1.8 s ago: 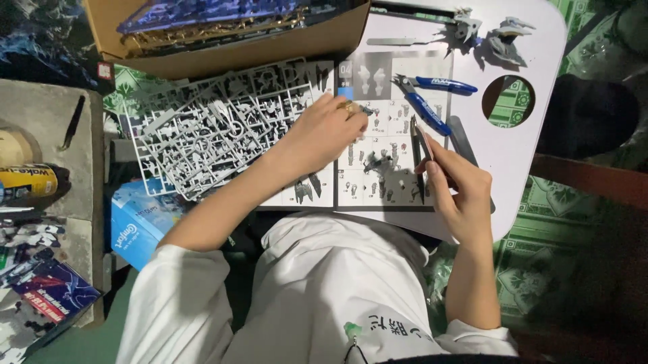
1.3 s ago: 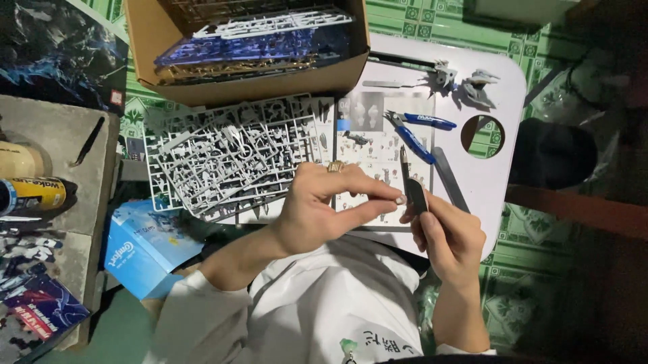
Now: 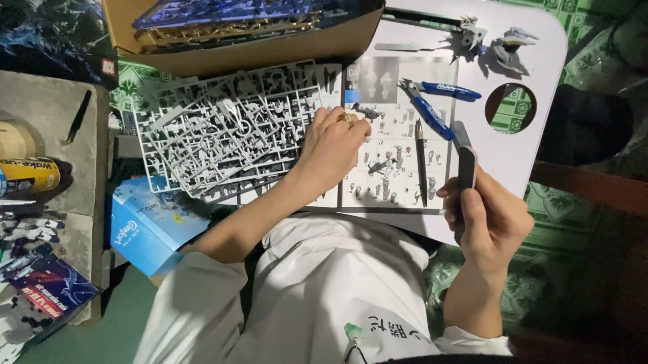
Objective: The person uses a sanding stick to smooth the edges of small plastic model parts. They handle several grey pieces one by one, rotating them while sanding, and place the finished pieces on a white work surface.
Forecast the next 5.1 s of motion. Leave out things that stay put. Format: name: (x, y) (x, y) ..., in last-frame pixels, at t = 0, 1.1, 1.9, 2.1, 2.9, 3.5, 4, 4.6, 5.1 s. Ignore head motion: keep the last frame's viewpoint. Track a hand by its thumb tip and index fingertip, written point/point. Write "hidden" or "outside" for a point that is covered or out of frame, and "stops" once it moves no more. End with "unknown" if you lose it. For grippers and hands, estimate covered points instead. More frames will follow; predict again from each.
black sanding stick: (465, 192) (458, 185) (451, 207) (450, 188) (423, 158) (413, 164) stops
tiny grey model part: hidden (411, 168) (445, 185) (396, 158) hidden hidden hidden hidden hidden
tiny grey model part: hidden hidden hidden hidden hidden hidden (370, 154) (370, 176) (372, 176)
left hand: (345, 137)/(364, 134) (414, 170)/(416, 161) (437, 190)/(442, 185) (392, 155)/(405, 152) (347, 143)/(351, 144) (360, 143)/(360, 146) (365, 162)/(372, 156) (367, 183)/(371, 170) (376, 193)/(376, 174)
right hand: (471, 189)/(450, 172) (463, 197)/(459, 166) (446, 226)/(463, 188) (448, 202)/(457, 167) (424, 163)/(425, 140) (400, 251)/(391, 255) (429, 240)/(431, 238) (420, 214)/(422, 209) (417, 210)/(417, 204)

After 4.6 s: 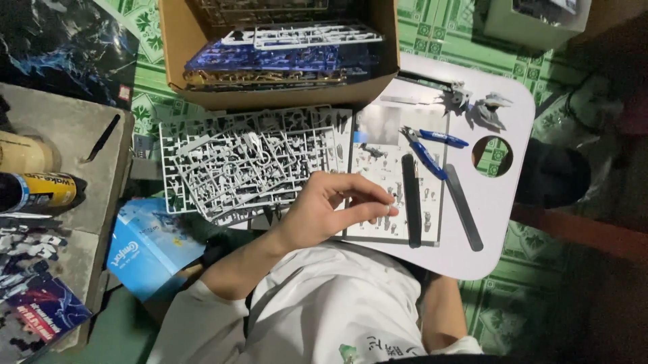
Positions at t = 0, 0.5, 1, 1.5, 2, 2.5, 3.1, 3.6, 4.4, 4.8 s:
grey sanding stick: (464, 207) (464, 207) (464, 207) (464, 207) (464, 207) (464, 207) (476, 197) (447, 245) (454, 258) (445, 256)
tiny grey model part: (392, 206) (396, 207) (401, 221) hidden hidden hidden hidden hidden hidden hidden
tiny grey model part: hidden hidden hidden hidden hidden (380, 190) (415, 221) (439, 230) (448, 248) (449, 249)
left hand: (390, 213)/(393, 202) (399, 221)/(399, 205) (401, 229)/(394, 197) (363, 177)/(369, 172) (369, 187)/(368, 193) (378, 191)/(381, 190) (413, 226)/(416, 217) (429, 234)/(435, 224) (436, 250)/(447, 249) (439, 251)/(445, 248)
right hand: (412, 247)/(413, 243) (407, 243)/(407, 238) (406, 236)/(405, 229) (389, 266)/(386, 254) (372, 285)/(359, 259) (413, 216)/(423, 200) (474, 207)/(484, 188) (439, 258)/(455, 228) (461, 258)/(462, 249) (455, 260)/(458, 248)

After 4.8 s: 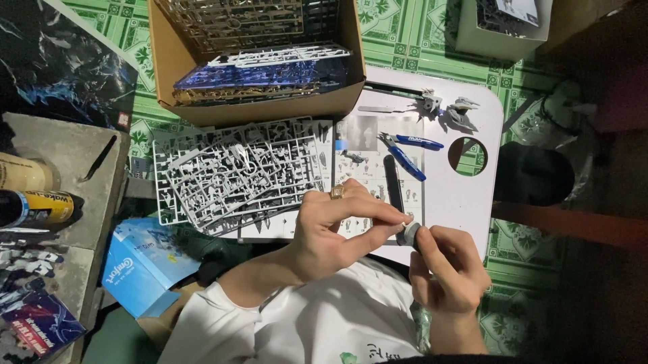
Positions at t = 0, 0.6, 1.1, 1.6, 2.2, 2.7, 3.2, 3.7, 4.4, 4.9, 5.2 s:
grey sanding stick: (413, 238) (402, 226) (395, 220) (427, 239) (421, 246) (417, 239) (453, 247) (458, 262) (460, 267) (420, 258) (419, 261)
tiny grey model part: (407, 222) (395, 212) (383, 213) (388, 218) (399, 234) (395, 233) (397, 233) (402, 250) (402, 265) (403, 260) (401, 253)
left hand: (400, 227)/(402, 221) (391, 217)/(394, 207) (380, 214)/(384, 203) (388, 224)/(386, 215) (392, 235)/(392, 227) (397, 233)/(399, 226) (389, 233)/(391, 227) (382, 244)/(399, 252) (394, 253)/(400, 262) (380, 255)/(395, 262) (359, 253)/(396, 253)
right hand: (426, 244)/(426, 230) (413, 232)/(413, 218) (407, 234)/(403, 218) (414, 236)/(437, 225) (414, 245)/(416, 239) (409, 234)/(410, 232) (430, 248)/(458, 215) (408, 258)/(403, 244) (413, 261)/(402, 255) (416, 261)/(417, 231) (416, 262)/(407, 234)

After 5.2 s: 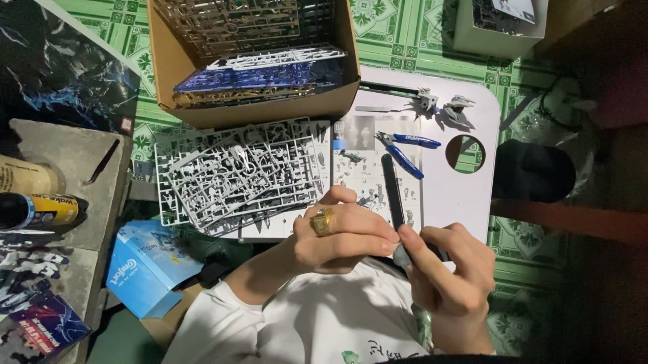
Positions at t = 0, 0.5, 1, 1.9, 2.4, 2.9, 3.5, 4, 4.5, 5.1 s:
grey sanding stick: (415, 255) (405, 229) (393, 214) (399, 226) (387, 225) (392, 217) (396, 206) (395, 208) (441, 258) (471, 340)
tiny grey model part: (396, 246) (391, 227) (386, 205) (385, 218) (370, 224) (355, 190) hidden hidden hidden hidden
tiny grey model part: hidden hidden hidden hidden hidden hidden hidden hidden (393, 243) (404, 300)
left hand: (355, 246)/(392, 246) (377, 234)/(388, 224) (386, 207)/(385, 201) (384, 220)/(382, 216) (368, 222)/(361, 222) (353, 192)/(348, 192) (339, 191)/(342, 193) (356, 185)/(356, 188) (388, 254)/(392, 242) (405, 316)/(404, 308)
right hand: (413, 256)/(403, 229) (409, 235)/(409, 201) (394, 216)/(398, 194) (406, 227)/(404, 211) (396, 228)/(389, 221) (399, 215)/(384, 203) (400, 213)/(393, 192) (395, 215)/(390, 195) (401, 253)/(408, 231) (407, 296)/(414, 292)

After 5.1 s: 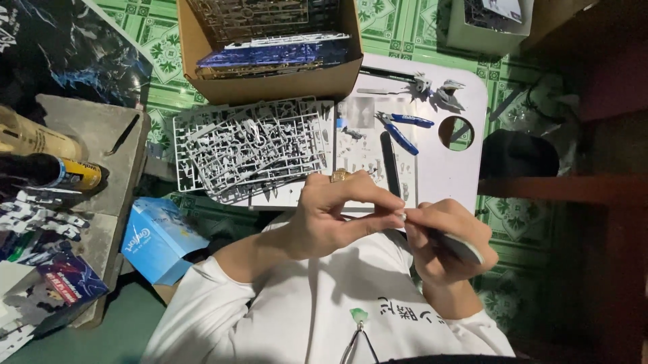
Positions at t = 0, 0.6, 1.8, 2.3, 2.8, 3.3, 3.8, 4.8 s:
grey sanding stick: (456, 246) (439, 229) (433, 200) (421, 199) (402, 179) (394, 145) (389, 123) (396, 108)
tiny grey model part: (401, 213) (395, 213) (397, 197) (398, 194) (392, 171) (385, 134) (383, 104) (387, 99)
left hand: (402, 219)/(402, 208) (396, 217)/(393, 210) (395, 193)/(398, 193) (396, 190)/(402, 189) (389, 167)/(396, 170) (382, 136)/(390, 135) (378, 103)/(384, 103) (384, 99)/(389, 103)
right hand: (404, 216)/(410, 213) (446, 260)/(443, 183) (428, 186)/(421, 180) (423, 201)/(419, 180) (410, 181)/(400, 166) (398, 149)/(394, 133) (393, 130)/(390, 114) (401, 117)/(395, 96)

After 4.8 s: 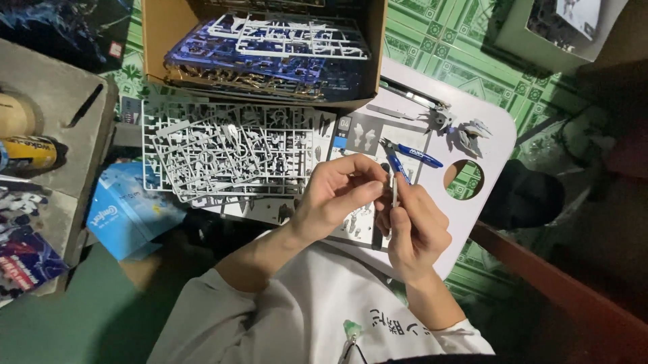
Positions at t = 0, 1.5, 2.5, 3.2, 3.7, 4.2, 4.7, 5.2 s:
grey sanding stick: (395, 193) (395, 199) (408, 228) (420, 259) (402, 238) (380, 221) (377, 194) (380, 190)
tiny grey model part: hidden hidden (366, 198) (367, 217) (371, 223) (370, 216) (369, 193) (373, 188)
left hand: (382, 189)/(388, 187) (334, 182)/(331, 184) (361, 203)/(365, 202) (365, 222)/(361, 219) (363, 217)/(370, 212) (364, 219)/(372, 213) (366, 190)/(366, 192) (371, 185)/(375, 187)
right hand: (397, 208)/(398, 177) (396, 202)/(396, 183) (370, 210)/(367, 204) (367, 221)/(363, 218) (398, 244)/(412, 211) (381, 238)/(389, 200) (381, 203)/(387, 173) (382, 200)/(389, 169)

